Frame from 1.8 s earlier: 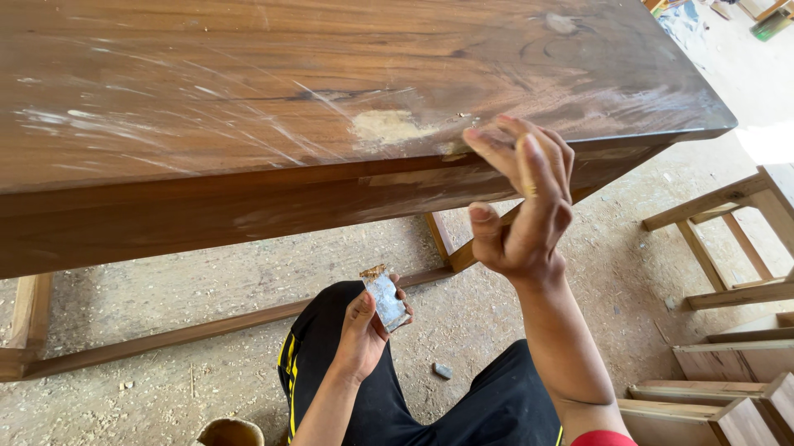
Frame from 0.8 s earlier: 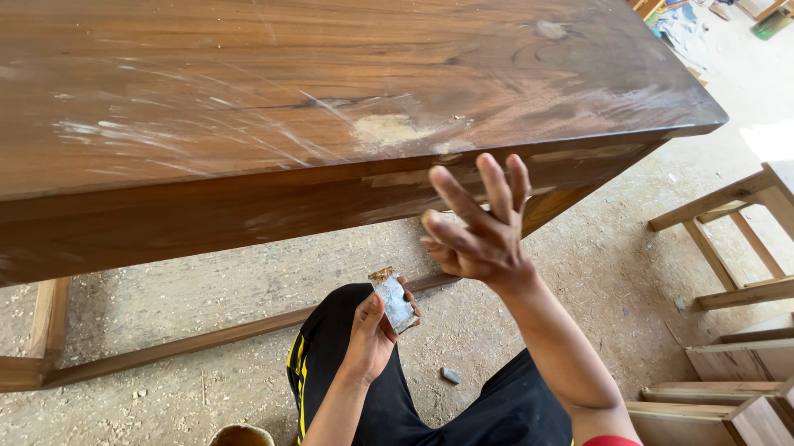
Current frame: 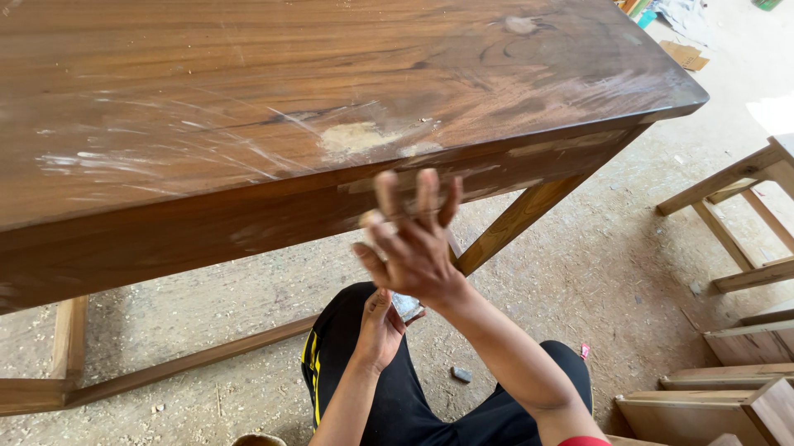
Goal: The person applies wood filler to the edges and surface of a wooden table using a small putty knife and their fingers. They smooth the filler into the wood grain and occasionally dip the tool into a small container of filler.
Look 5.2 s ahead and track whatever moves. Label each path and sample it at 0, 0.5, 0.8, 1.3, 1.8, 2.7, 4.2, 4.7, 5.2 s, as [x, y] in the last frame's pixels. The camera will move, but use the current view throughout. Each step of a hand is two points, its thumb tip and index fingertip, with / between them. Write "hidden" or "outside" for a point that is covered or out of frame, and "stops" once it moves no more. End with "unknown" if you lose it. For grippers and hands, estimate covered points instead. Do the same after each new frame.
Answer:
small metal putty blade with filler on its edge: [404, 304] [397, 291] [399, 292] [399, 293] [403, 297] [428, 347] [393, 327] [389, 313] [376, 312]
left hand: [385, 286]/[402, 286] [380, 287]/[402, 278] [380, 286]/[406, 273] [380, 288]/[406, 274] [381, 294]/[413, 277] [403, 344]/[435, 332] [375, 310]/[406, 298] [373, 303]/[401, 291] [359, 304]/[386, 290]
right hand: [356, 240]/[375, 211] [405, 232]/[430, 171] [432, 209]/[475, 128] [425, 204]/[457, 123] [527, 233]/[545, 195] [435, 351]/[424, 320] [386, 191]/[382, 162] [386, 200]/[380, 163] [388, 193]/[394, 159]

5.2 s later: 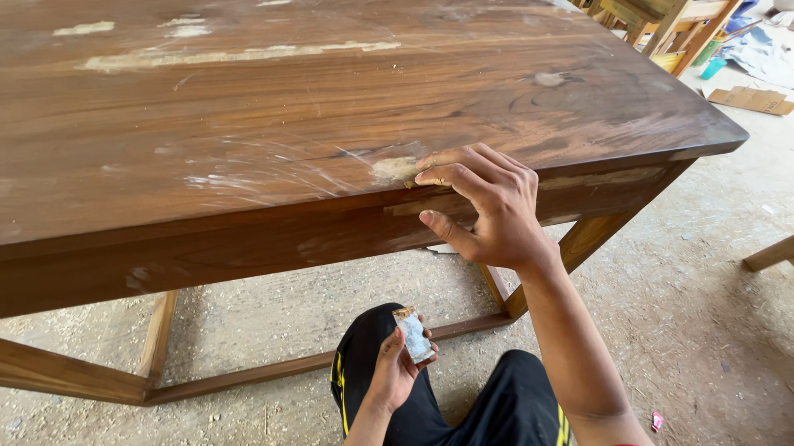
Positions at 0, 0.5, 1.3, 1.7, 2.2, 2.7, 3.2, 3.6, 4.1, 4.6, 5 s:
small metal putty blade with filler on its edge: [413, 336] [389, 335] stops
left hand: [397, 325]/[425, 317] [370, 328]/[395, 316] [376, 326]/[399, 314] [374, 327]/[400, 314] stops
right hand: [420, 211]/[425, 183] [424, 212]/[431, 175] [426, 218]/[437, 138] [422, 215]/[436, 139] [427, 216]/[429, 150] [425, 219]/[432, 161] [427, 213]/[434, 158] [416, 224]/[406, 199] [438, 206]/[413, 197] [432, 208]/[407, 202] [429, 206]/[397, 198]

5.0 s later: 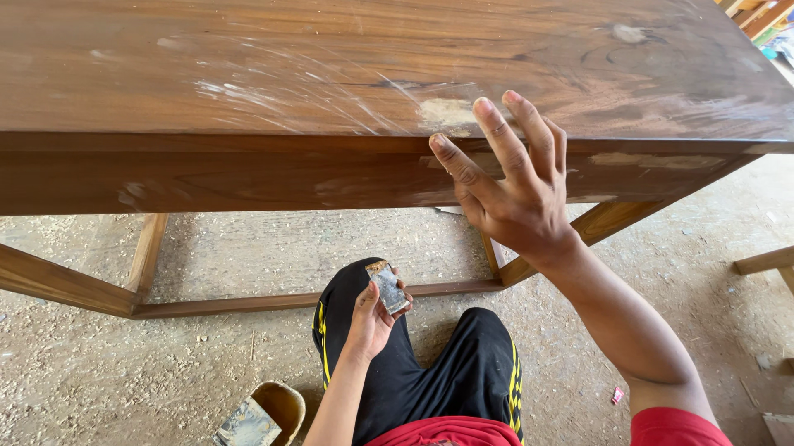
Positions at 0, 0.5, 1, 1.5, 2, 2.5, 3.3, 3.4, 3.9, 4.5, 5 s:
right hand: [465, 162]/[435, 147] [475, 166]/[444, 152] [470, 172]/[438, 157] [460, 174]/[434, 159] [442, 173]/[418, 149] [449, 181]/[429, 164] [452, 177]/[431, 155] [459, 176]/[442, 155] [443, 185]/[438, 138] [449, 175]/[448, 133] [462, 169]/[464, 128]

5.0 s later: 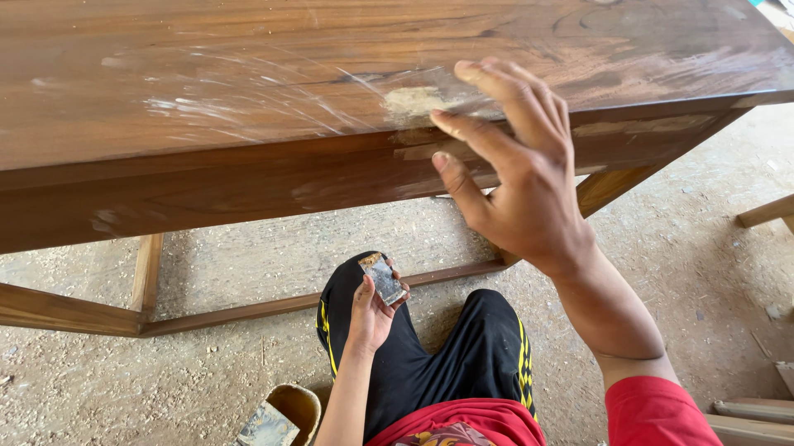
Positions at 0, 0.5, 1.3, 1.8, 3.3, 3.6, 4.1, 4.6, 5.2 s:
small metal putty blade with filler on its edge: [383, 279] [385, 278] [384, 281] [382, 281] [350, 304] [278, 363] [316, 372] [326, 383] [345, 376]
left hand: [364, 271]/[390, 256] [367, 270]/[393, 257] [365, 272]/[391, 258] [363, 273]/[389, 258] [320, 291]/[344, 262] [253, 386]/[273, 334] [308, 402]/[308, 356] [292, 400]/[328, 351] [315, 391]/[345, 354]
right hand: [437, 158]/[434, 115] [466, 149]/[481, 105] [420, 199]/[449, 140] [394, 178]/[411, 138] [345, 251]/[334, 224] [334, 321]/[322, 299] [329, 369]/[321, 356] [347, 369]/[338, 334] [350, 379]/[329, 341]

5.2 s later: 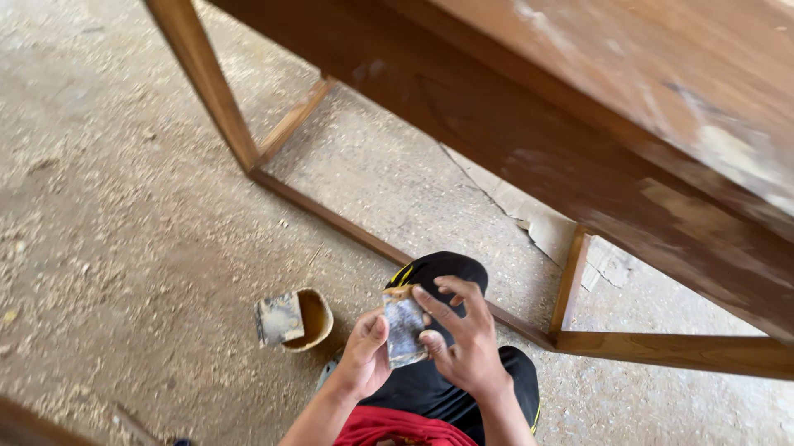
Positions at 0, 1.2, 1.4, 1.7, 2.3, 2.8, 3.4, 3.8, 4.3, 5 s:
small metal putty blade with filler on its edge: [404, 326] [411, 309] [405, 307] [395, 304] [397, 306] [391, 302] [388, 301] [387, 300] [395, 306] [395, 308]
left hand: [378, 318]/[413, 310] [393, 295]/[423, 287] [386, 294]/[417, 285] [374, 291]/[406, 281] [378, 290]/[409, 281] [371, 288]/[400, 280] [368, 287]/[398, 281] [366, 286]/[395, 280] [374, 290]/[406, 282] [374, 292]/[407, 283]
right hand: [415, 332]/[419, 289] [577, 259]/[630, 231] [591, 220]/[677, 189] [590, 202]/[668, 168] [592, 216]/[675, 184] [571, 196]/[625, 156] [562, 196]/[622, 158] [574, 203]/[649, 166] [561, 198]/[613, 155] [543, 195]/[599, 147]

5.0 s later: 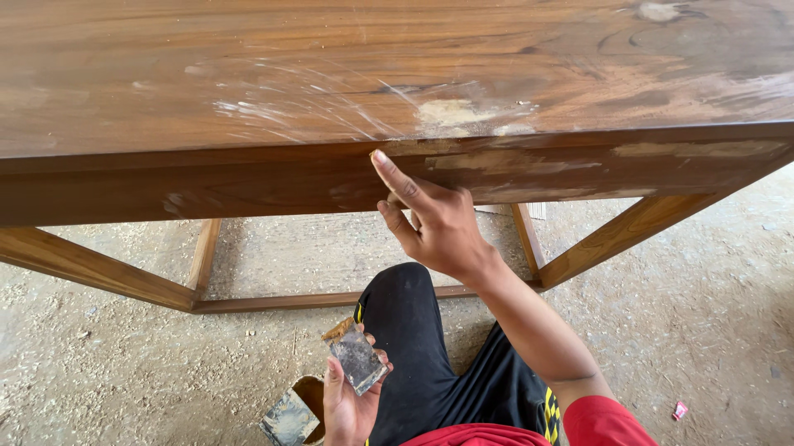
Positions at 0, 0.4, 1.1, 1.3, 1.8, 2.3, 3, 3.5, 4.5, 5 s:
right hand: [382, 207]/[379, 156] [404, 220]/[411, 151] [371, 196]/[373, 149] [383, 203]/[396, 151] [367, 206]/[357, 157] [387, 207]/[393, 155] [363, 216]/[387, 151] [362, 240]/[388, 161] [406, 169]/[394, 132] [408, 175]/[387, 133]

